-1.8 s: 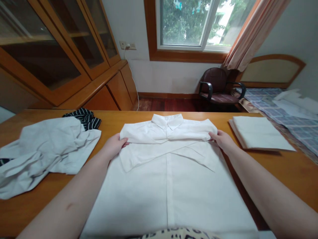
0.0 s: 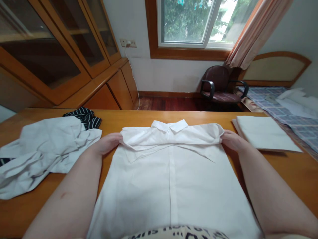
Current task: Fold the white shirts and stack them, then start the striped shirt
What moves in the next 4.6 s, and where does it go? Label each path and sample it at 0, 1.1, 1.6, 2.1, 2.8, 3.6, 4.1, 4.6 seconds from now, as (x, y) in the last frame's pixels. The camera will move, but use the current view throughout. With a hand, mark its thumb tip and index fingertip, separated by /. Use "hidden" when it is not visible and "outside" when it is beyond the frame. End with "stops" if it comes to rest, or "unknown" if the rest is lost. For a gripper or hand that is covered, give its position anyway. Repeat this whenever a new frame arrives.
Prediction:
left hand: (124, 138)/(126, 136) (135, 153)/(134, 152) (152, 153)/(152, 136) (147, 163)/(159, 162) (125, 130)/(123, 128) (128, 135)/(125, 136) (129, 140)/(128, 140) (128, 139)/(125, 137)
right hand: (218, 137)/(218, 137) (213, 147)/(217, 152) (198, 151)/(195, 138) (198, 158)/(196, 158) (219, 130)/(221, 134) (213, 136)/(215, 135) (214, 137)/(214, 139) (213, 136)/(213, 138)

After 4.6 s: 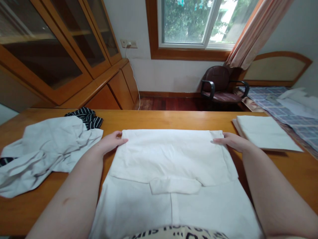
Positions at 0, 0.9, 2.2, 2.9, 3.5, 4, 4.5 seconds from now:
left hand: (129, 139)/(126, 136) (145, 141)/(144, 128) (161, 135)/(158, 126) (135, 151)/(132, 138) (117, 154)/(114, 157) (170, 168)/(172, 151) (150, 174)/(152, 151)
right hand: (213, 135)/(214, 138) (199, 140)/(199, 127) (179, 136)/(179, 124) (202, 157)/(204, 142) (222, 147)/(224, 153) (170, 171)/(172, 150) (192, 172)/(189, 150)

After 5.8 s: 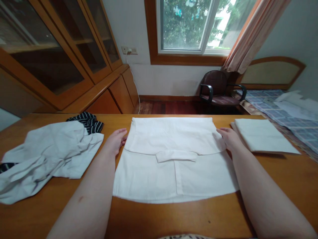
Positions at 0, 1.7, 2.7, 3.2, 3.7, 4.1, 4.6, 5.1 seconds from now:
white collared shirt: (175, 159) (175, 154) (173, 150) (173, 153) (173, 153) (173, 153) (174, 153) (172, 155)
left hand: (127, 131)/(126, 129) (131, 139)/(131, 136) (131, 139)/(130, 131) (113, 129)/(117, 127) (126, 139)/(122, 146) (170, 162)/(173, 158) (196, 200)/(195, 175) (195, 201)/(195, 173)

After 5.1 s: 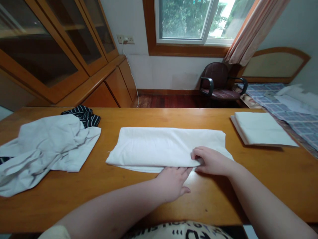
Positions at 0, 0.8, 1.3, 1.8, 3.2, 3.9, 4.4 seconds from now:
left hand: (193, 192)/(194, 166) (179, 169)/(180, 169) (178, 170)/(180, 170) (192, 149)/(190, 136) (118, 154)/(111, 164) (162, 142)/(162, 132) (129, 142)/(119, 133)
right hand: (200, 169)/(195, 162) (206, 151)/(209, 154) (198, 143)/(208, 132) (192, 146)/(192, 133) (184, 158)/(182, 142) (159, 150)/(163, 134) (202, 138)/(209, 128)

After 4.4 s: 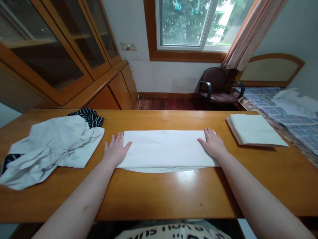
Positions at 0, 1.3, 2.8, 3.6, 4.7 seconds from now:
white collared shirt: (168, 150) (170, 150) (188, 150) (183, 154) (182, 155)
left hand: (130, 142)/(121, 134) (127, 151)/(126, 149) (152, 133)/(149, 128) unknown
right hand: (200, 138)/(206, 129) (141, 185)/(151, 157) (183, 146)/(187, 150) (186, 146)/(188, 150) (182, 143)/(183, 139)

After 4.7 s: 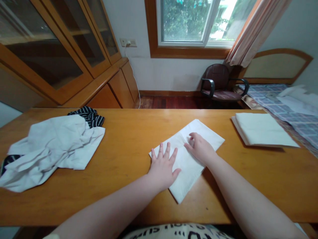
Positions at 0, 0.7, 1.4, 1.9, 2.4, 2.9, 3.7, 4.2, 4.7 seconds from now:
white collared shirt: (186, 156) (186, 156) (186, 156) (190, 152) (188, 150) (193, 143) (187, 143) (183, 145) (187, 150)
left hand: (180, 169)/(177, 149) (186, 185)/(192, 170) (193, 197)/(201, 179) (179, 172)/(181, 155) (160, 160)/(157, 152) (169, 154)/(159, 134) (172, 153)/(176, 142) (179, 160)/(170, 137) (180, 161)/(174, 140)
right hand: (185, 143)/(186, 139) (183, 142)/(180, 135) (179, 149)/(174, 139) (183, 142)/(183, 132) (182, 153)/(184, 139) (184, 145)/(190, 133) (178, 143)/(180, 135) (183, 141)/(167, 138) unknown

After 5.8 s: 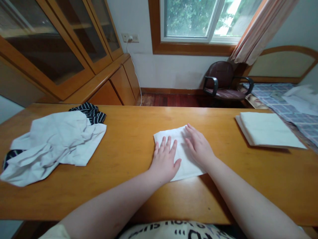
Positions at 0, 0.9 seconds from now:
left hand: (178, 159)/(177, 141) (172, 146)/(170, 135)
right hand: (186, 139)/(185, 129) (180, 144)/(183, 131)

